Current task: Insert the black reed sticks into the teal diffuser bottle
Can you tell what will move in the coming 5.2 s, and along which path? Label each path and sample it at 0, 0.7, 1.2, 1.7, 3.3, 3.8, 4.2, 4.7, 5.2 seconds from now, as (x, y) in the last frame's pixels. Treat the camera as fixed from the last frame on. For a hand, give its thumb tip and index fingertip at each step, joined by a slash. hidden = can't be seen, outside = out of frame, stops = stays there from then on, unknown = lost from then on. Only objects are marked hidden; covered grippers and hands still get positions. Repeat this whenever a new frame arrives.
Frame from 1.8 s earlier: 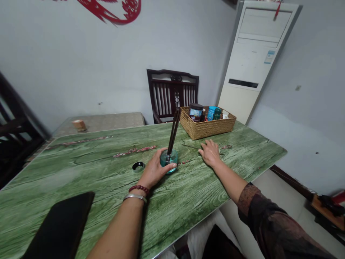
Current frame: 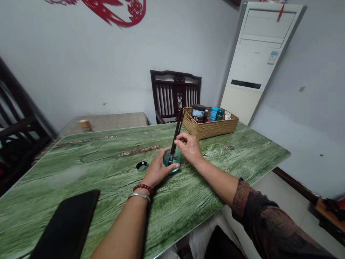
teal glass diffuser bottle: (172, 160) (171, 161) (170, 148) (168, 136) (167, 138) (179, 166) (179, 162) stops
silver ring cap: (142, 166) (142, 166) (142, 166) (142, 166) (142, 166) (142, 166) (155, 158) (171, 146) (179, 152)
bunch of black reed sticks: (177, 133) (178, 132) (175, 122) (171, 114) (169, 115) (185, 131) (210, 112) (210, 151) (209, 153)
left hand: (178, 164)/(172, 151) (177, 165)/(169, 151) (175, 149)/(166, 140) (168, 134)/(159, 129) (175, 137)/(169, 129) (181, 163)/(174, 148) (146, 171)/(150, 164) (173, 150)/(163, 147) (182, 157)/(176, 151)
right hand: (175, 140)/(176, 142) (186, 153)/(184, 154) (186, 153)/(183, 154) (184, 155)/(183, 155) (181, 133)/(182, 133) (174, 137)/(174, 139) (195, 111)/(190, 119) (199, 151)/(203, 147) (199, 151)/(202, 148)

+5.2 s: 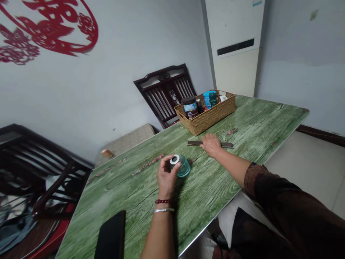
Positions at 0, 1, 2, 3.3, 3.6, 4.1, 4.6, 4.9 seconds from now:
teal glass diffuser bottle: (182, 167) (181, 165) (180, 165) (178, 174) (178, 174) (178, 174) (177, 169) (178, 168)
silver ring cap: (175, 160) (176, 160) (175, 161) (173, 166) stops
left hand: (180, 162)/(173, 158) (175, 162)/(177, 154) (178, 164)/(169, 153) (158, 191)/(160, 199) (172, 184)/(167, 196) (157, 177)/(157, 183) (175, 171)/(172, 155) (176, 168)/(174, 155)
right hand: (201, 145)/(204, 141) (179, 176)/(179, 161) (178, 178)/(178, 161) (192, 157)/(205, 163) (191, 166)/(206, 169) (188, 169)/(198, 168) (177, 183)/(174, 162) (178, 182)/(175, 162)

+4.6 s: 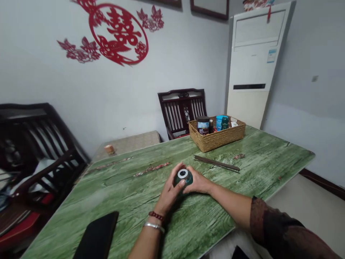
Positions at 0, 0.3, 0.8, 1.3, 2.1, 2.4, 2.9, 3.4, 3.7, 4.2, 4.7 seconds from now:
silver ring cap: (183, 174) (183, 173) (183, 173) (183, 172) (183, 171) (164, 168) (157, 182) stops
left hand: (185, 179)/(183, 164) (185, 176)/(184, 164) (172, 172)/(175, 161) (167, 169)/(173, 161) (182, 175)/(176, 162) (169, 171)/(160, 167) (162, 183)/(159, 178) (182, 180)/(174, 164) (188, 187)/(180, 166) (189, 186)/(184, 169) (189, 186)/(184, 169)
right hand: (181, 194)/(181, 172) (181, 193)/(182, 172) (181, 193)/(182, 173) (181, 193)/(182, 173) (180, 194)/(182, 173) (181, 194)/(182, 173) (182, 194)/(182, 173) (196, 161)/(193, 158) (212, 161)/(212, 156) (210, 164)/(209, 161) (211, 165)/(211, 168)

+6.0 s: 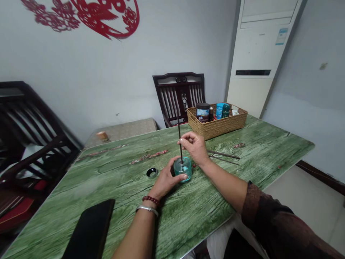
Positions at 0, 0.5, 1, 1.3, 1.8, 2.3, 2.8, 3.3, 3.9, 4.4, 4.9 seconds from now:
black reed stick: hidden hidden (211, 154) (209, 158) (208, 160) (211, 131) (184, 137) (163, 146) stops
right hand: (179, 140)/(181, 141) (209, 146)/(208, 149) (210, 156)/(209, 156) (209, 158)/(209, 157) (210, 158)/(209, 160) (210, 134)/(210, 132) (182, 133)/(185, 132) (200, 142)/(198, 143) (213, 153)/(211, 153) stops

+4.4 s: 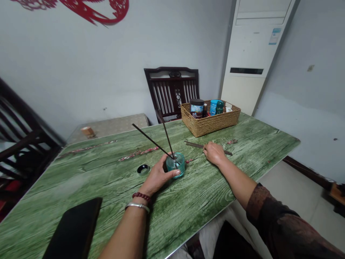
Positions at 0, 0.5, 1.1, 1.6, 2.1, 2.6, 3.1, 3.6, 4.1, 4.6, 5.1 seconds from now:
black reed stick: hidden (207, 151) (207, 151) (196, 107) (173, 139) (170, 134) stops
black reed stick: hidden hidden hidden hidden hidden hidden hidden (206, 149) (206, 153) (205, 116) (175, 137)
right hand: (205, 150)/(205, 151) (204, 148)/(204, 149) (206, 147)/(205, 148) (191, 115)/(190, 113) (171, 139)/(171, 137) (208, 140)/(205, 139) (206, 148)/(203, 148) (206, 148)/(204, 149) (205, 150)/(205, 151) (201, 123)/(200, 122) (172, 135)/(173, 134)

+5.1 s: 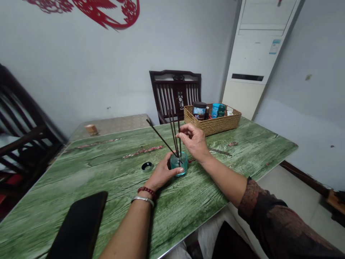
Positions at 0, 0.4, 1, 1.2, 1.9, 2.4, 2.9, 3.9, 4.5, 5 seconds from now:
black reed stick: hidden hidden (209, 149) (208, 153) (209, 153) (201, 112) (178, 135) stops
black reed stick: hidden hidden hidden (208, 147) (208, 147) (208, 147) (208, 147) (205, 151) (203, 157) (211, 143)
right hand: (178, 133)/(179, 132) (185, 140)/(184, 138) (208, 149)/(206, 149) (207, 150)/(206, 150) (210, 150)/(209, 152) (195, 120)/(197, 119) (177, 139)/(178, 138) (205, 150)/(206, 149) (200, 166)/(203, 163) (208, 138)/(207, 135)

